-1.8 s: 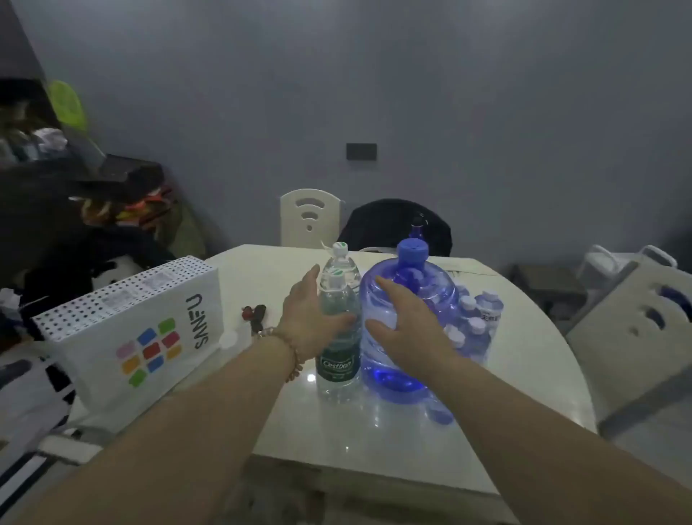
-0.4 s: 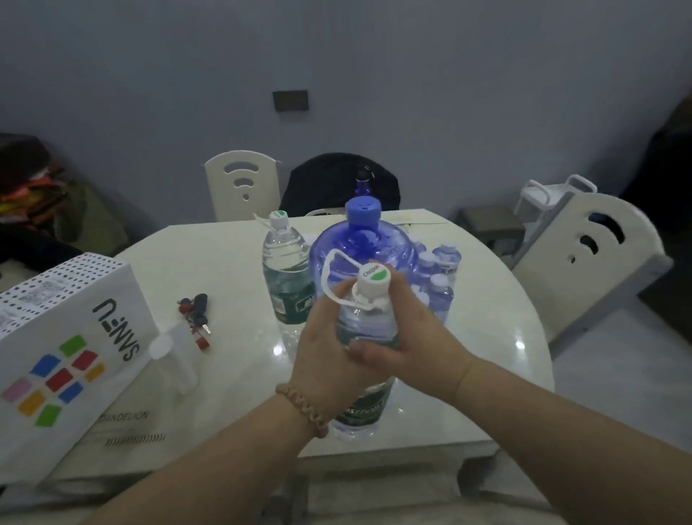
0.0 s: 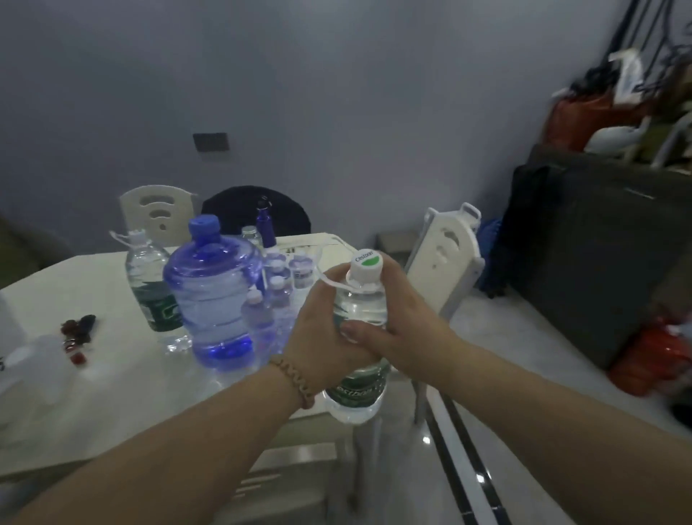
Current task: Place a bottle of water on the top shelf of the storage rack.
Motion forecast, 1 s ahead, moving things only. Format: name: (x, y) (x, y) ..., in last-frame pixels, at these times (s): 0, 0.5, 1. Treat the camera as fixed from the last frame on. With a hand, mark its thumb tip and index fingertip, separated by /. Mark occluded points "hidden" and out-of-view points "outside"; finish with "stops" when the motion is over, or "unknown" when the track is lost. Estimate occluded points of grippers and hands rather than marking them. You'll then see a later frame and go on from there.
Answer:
large green-label water bottle: (358, 344) (581, 306) (562, 228)
left hand: (394, 336)/(374, 270) (611, 303)/(612, 249) (584, 229)/(566, 197)
right hand: (338, 325)/(356, 257) (560, 283)/(574, 236) (552, 213)/(566, 186)

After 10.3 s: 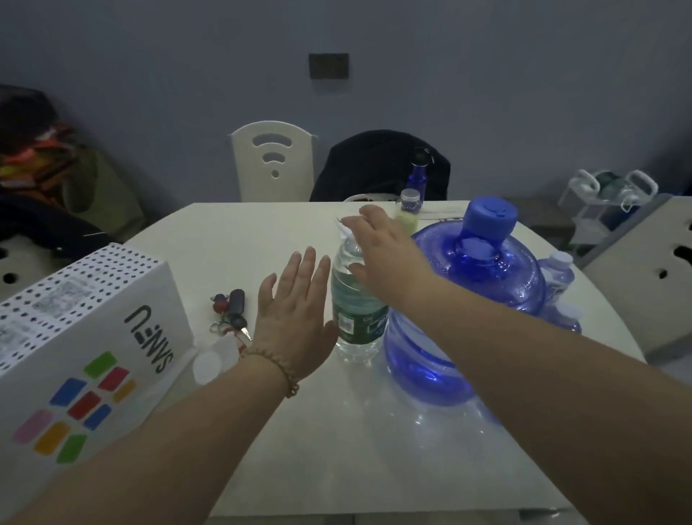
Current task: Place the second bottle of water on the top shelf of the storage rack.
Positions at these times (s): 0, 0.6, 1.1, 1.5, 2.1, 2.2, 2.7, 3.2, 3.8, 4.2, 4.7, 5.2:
large green-label water bottle: (358, 292) (351, 393) (350, 396) (348, 394) (358, 383) (356, 394) (376, 422) (519, 443) outside outside outside outside
left hand: (335, 317)/(321, 257) (379, 330)/(353, 323) (377, 414)/(347, 351) (356, 372)/(328, 338) (362, 383)/(371, 340) (355, 424)/(374, 365) (350, 452)/(386, 390) (515, 493)/(549, 409) outside outside outside outside
right hand: (350, 261)/(343, 213) (343, 468)/(327, 470) (388, 490)/(359, 460) (321, 483)/(337, 407) (356, 487)/(369, 394) (392, 492)/(376, 401) (406, 491)/(395, 404) outside/(593, 446) outside outside outside outside

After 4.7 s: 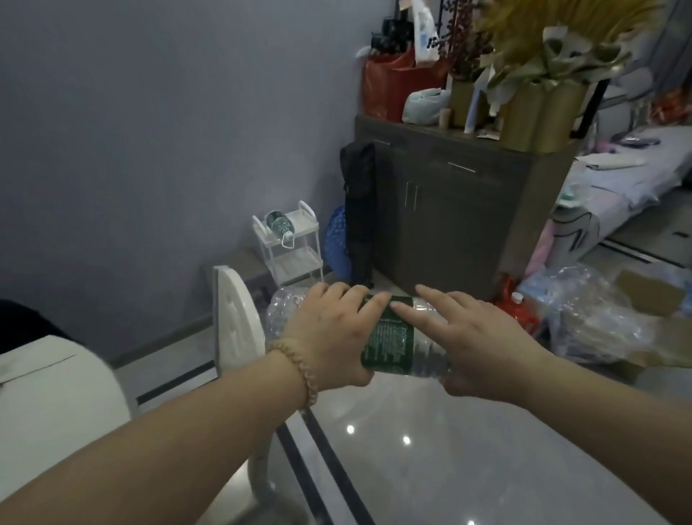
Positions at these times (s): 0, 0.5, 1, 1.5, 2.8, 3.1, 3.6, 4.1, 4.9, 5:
large green-label water bottle: (384, 333) (355, 229) (313, 192) (309, 184) (299, 208) (297, 208) stops
left hand: (377, 370)/(382, 295) (354, 258)/(345, 218) (310, 213)/(310, 187) (305, 202)/(308, 184) (295, 214)/(307, 210) (287, 220)/(292, 203) (286, 220)/(278, 212) (289, 220)/(282, 210) (292, 186)/(280, 166) (284, 183)/(270, 161)
right hand: (439, 388)/(395, 298) (386, 255)/(352, 207) (333, 213)/(314, 179) (323, 200)/(309, 179) (296, 225)/(303, 209) (296, 229)/(303, 214) (291, 224)/(300, 209) (292, 223)/(298, 204) (297, 186)/(289, 166) (288, 183)/(279, 161)

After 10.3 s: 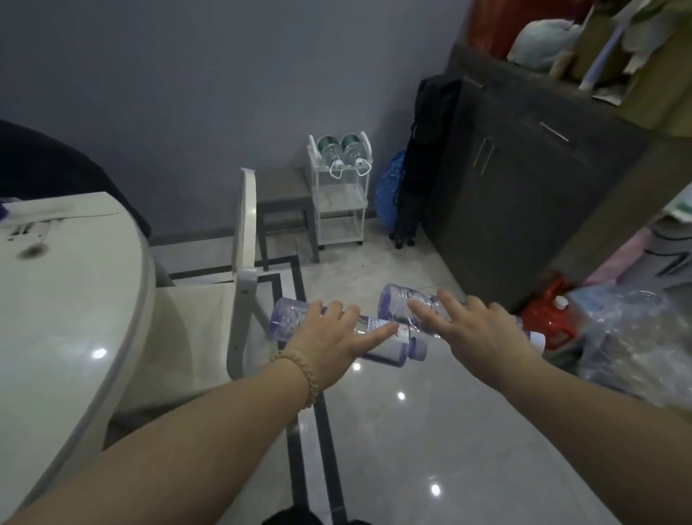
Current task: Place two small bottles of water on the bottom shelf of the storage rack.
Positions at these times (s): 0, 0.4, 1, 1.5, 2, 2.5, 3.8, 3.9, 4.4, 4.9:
small clear bluish water bottle: (346, 332) (358, 253) (356, 187) (333, 187) (334, 208) (342, 204) (345, 201) (345, 199) stops
small clear bluish water bottle: (456, 319) (445, 246) (412, 179) (377, 181) (364, 204) (353, 197) (357, 197) (356, 197) (358, 191) (357, 191)
left hand: (353, 347)/(396, 314) (357, 266)/(394, 237) (354, 192)/(380, 173) (334, 190)/(352, 171) (336, 209)/(345, 197) (340, 200)/(348, 201) (352, 215)/(350, 193) (357, 212)/(352, 191) (350, 207)/(352, 191) (354, 206)/(346, 190)
right hand: (461, 345)/(416, 297) (449, 269)/(418, 230) (414, 194)/(393, 171) (385, 193)/(365, 182) (366, 216)/(354, 203) (355, 204)/(349, 186) (356, 215)/(353, 201) (356, 215)/(354, 200) (354, 201)/(353, 192) (354, 201)/(349, 195)

